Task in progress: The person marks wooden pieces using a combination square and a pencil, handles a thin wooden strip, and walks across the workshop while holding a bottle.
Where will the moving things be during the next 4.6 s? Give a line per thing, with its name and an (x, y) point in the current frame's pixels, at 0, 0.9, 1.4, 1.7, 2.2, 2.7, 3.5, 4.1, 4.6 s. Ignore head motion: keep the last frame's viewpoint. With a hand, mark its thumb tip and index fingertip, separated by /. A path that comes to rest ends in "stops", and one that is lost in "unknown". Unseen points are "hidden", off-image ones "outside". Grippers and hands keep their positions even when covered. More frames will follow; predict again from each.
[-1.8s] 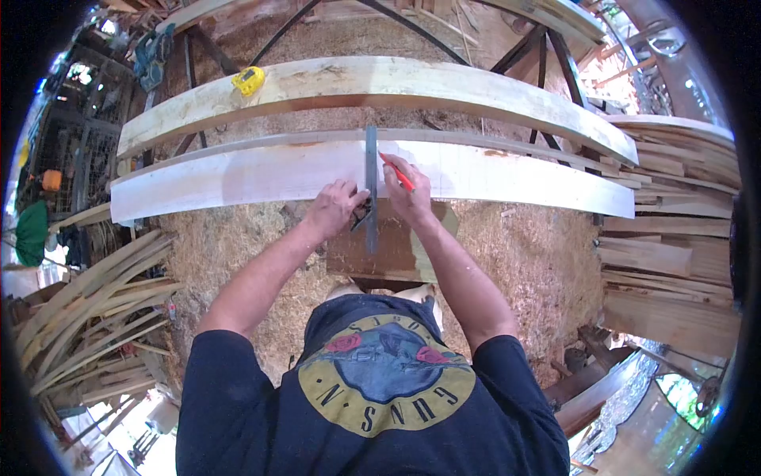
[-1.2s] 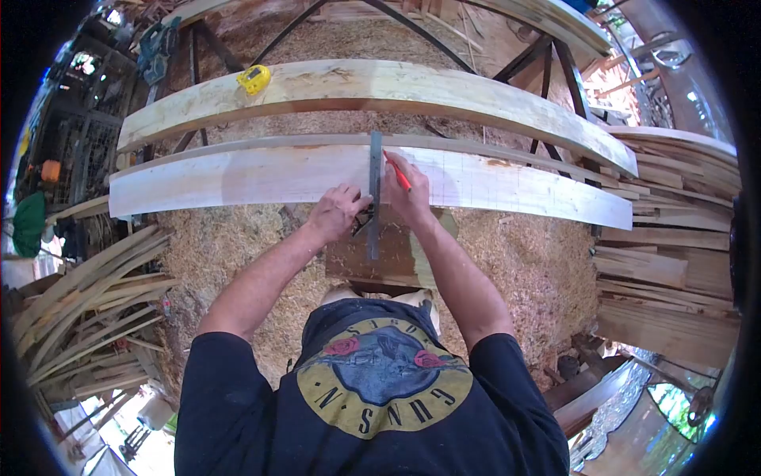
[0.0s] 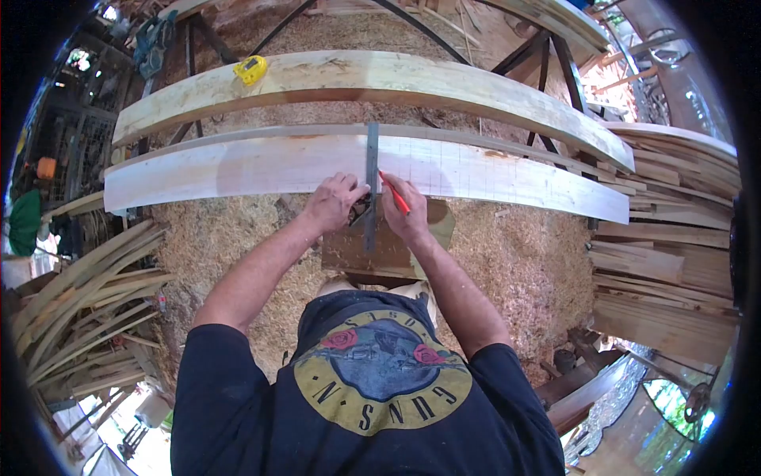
metal combination square: (370, 198) (350, 198) (353, 200) (359, 199) stops
red carpenter pencil: (396, 194) (417, 245) (415, 243) (420, 244) (417, 243) (408, 197) (383, 166) (382, 181) (381, 166)
left hand: (349, 202)/(365, 189) (328, 212)/(344, 195) (332, 212)/(347, 194) (337, 210)/(353, 192) (338, 211)/(352, 192) (332, 209)/(352, 188) (338, 204)/(357, 184) stops
right hand: (386, 189)/(387, 176) (408, 242)/(405, 237) (406, 240)/(404, 233) (411, 241)/(409, 236) (408, 241)/(406, 235) (398, 193)/(397, 183) (375, 165)/(374, 150) (373, 176)/(374, 162) (372, 161)/(373, 148)

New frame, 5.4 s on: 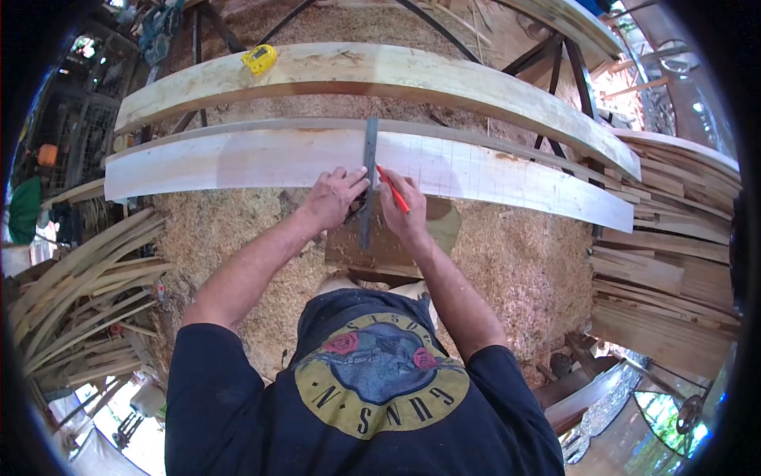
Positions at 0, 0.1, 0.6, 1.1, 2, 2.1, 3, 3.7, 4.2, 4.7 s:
metal combination square: (367, 192) (367, 192) (367, 193) (366, 193) (343, 195) (344, 196) (343, 194) (343, 193) stops
red carpenter pencil: (394, 190) (393, 190) (397, 196) (394, 232) (409, 255) (409, 255) (410, 255) (408, 236) (376, 154) (368, 164)
left hand: (345, 198)/(365, 181) (344, 200)/(365, 181) (344, 199)/(365, 180) (342, 201)/(364, 182) (321, 208)/(332, 188) (324, 207)/(332, 190) (322, 205)/(331, 189) (319, 203)/(337, 181) (325, 196)/(340, 180) (320, 198)/(342, 175)
right hand: (386, 186)/(385, 170) (385, 187)/(383, 173) (388, 192)/(389, 178) (387, 229)/(382, 219) (401, 256)/(400, 247) (400, 256)/(399, 247) (402, 254)/(402, 245) (398, 235)/(397, 226) (367, 153)/(368, 139) (359, 162)/(359, 146)

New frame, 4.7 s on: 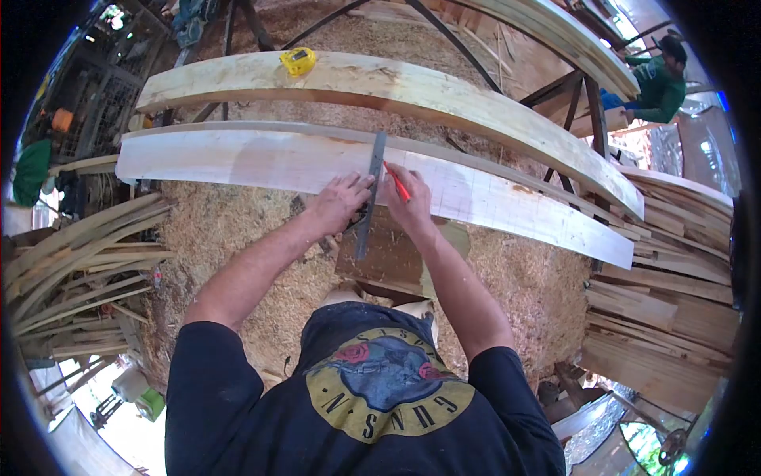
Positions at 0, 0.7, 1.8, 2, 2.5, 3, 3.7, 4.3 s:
metal combination square: (370, 202) (370, 202) (369, 204) (370, 205) (370, 202) (370, 206) (307, 176) (522, 254)
red carpenter pencil: (397, 182) (396, 174) (389, 235) (399, 217) (392, 247) (433, 288) (468, 303) (530, 316)
left hand: (344, 209)/(368, 189) (345, 209)/(368, 190) (348, 207)/(366, 192) (347, 208)/(366, 193) (344, 209)/(366, 192) (355, 210)/(367, 195) (333, 181)/(331, 177) (520, 267)/(522, 258)
right hand: (388, 179)/(391, 164) (389, 172)/(390, 159) (383, 234)/(379, 225) (389, 214)/(389, 205) (384, 245)/(383, 236) (425, 285)/(424, 280) (463, 299)/(462, 294) (528, 311)/(525, 307)

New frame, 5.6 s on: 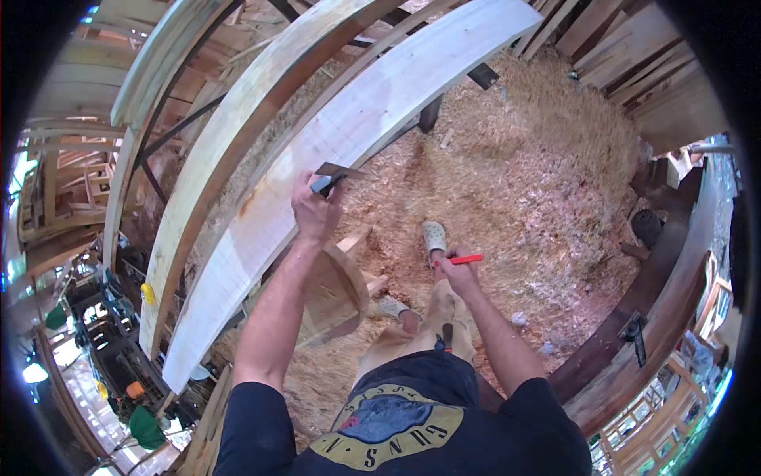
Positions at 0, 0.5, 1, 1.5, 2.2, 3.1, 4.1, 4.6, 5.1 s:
red carpenter pencil: (461, 259) (447, 244) (439, 237) (435, 237) (429, 251) (433, 251) (435, 253) (431, 252) (406, 207)
right hand: (441, 260)/(445, 257) (430, 238)/(425, 235) (422, 233)/(415, 227) (416, 233)/(411, 228) (412, 248)/(410, 246) (420, 249)/(417, 247) (419, 252)/(416, 249) (415, 250)/(413, 245) (384, 199)/(379, 196)

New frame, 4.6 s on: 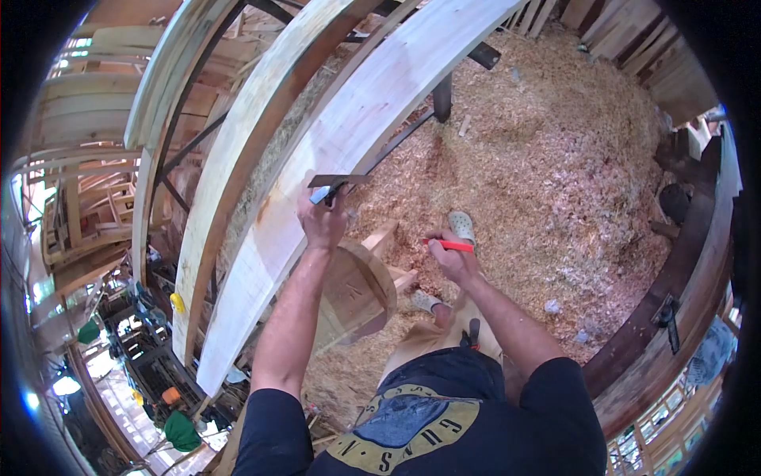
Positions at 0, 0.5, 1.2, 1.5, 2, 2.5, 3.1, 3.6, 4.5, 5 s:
metal combination square: (335, 182) (335, 181) (335, 182) (335, 182) (336, 181) (335, 182) (320, 201) stops
red carpenter pencil: (449, 244) (418, 200) (397, 189) (396, 189) (406, 192) (394, 192) (441, 224) (431, 228) (408, 221) (380, 211)
left hand: (346, 186)/(336, 183) (345, 188)/(336, 185) (347, 186)/(337, 183) (345, 187)/(337, 183) (344, 188)/(337, 184) (347, 186)/(338, 186) (332, 205)/(319, 200) stops
right hand: (433, 243)/(431, 238) (394, 193)/(390, 190) (380, 181)/(374, 177) (380, 181)/(373, 177) (384, 180)/(380, 176) (371, 179)/(366, 175) (422, 217)/(418, 210) (411, 224)/(407, 218) (384, 217)/(382, 210) (359, 203)/(358, 195)

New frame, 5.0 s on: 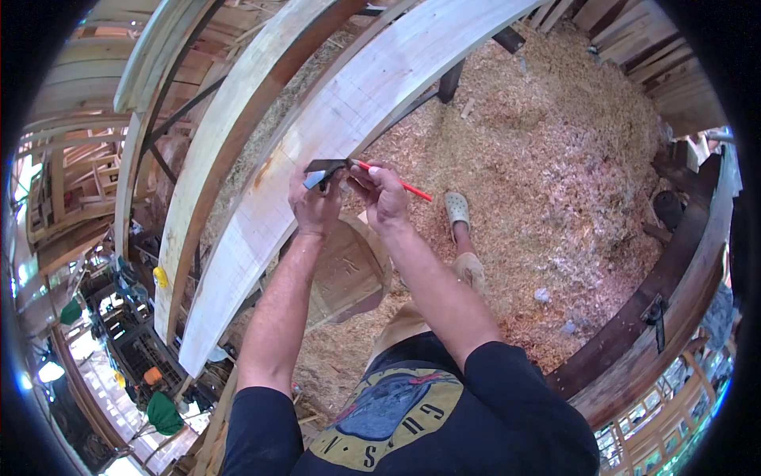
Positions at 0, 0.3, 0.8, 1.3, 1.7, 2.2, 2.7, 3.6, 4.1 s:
metal combination square: (329, 167) (330, 167) (331, 167) (331, 167) (332, 165) (318, 180) stops
red carpenter pencil: (394, 181) (393, 181) (399, 184) (392, 184) (416, 204) (436, 213) (421, 211) (384, 194) (383, 192)
left hand: (342, 172)/(330, 167) (344, 170)/(332, 167) (340, 175)/(330, 167) (342, 172)/(332, 167) (337, 175)/(329, 170) (327, 188)/(319, 183) (329, 185)/(322, 182) stops
right hand: (372, 170)/(370, 162) (372, 172)/(369, 164) (375, 170)/(372, 164) (366, 168)/(370, 162) (393, 190)/(393, 183) (412, 203)/(411, 194) (397, 202)/(395, 195) (364, 182)/(358, 174) (362, 182)/(360, 173)

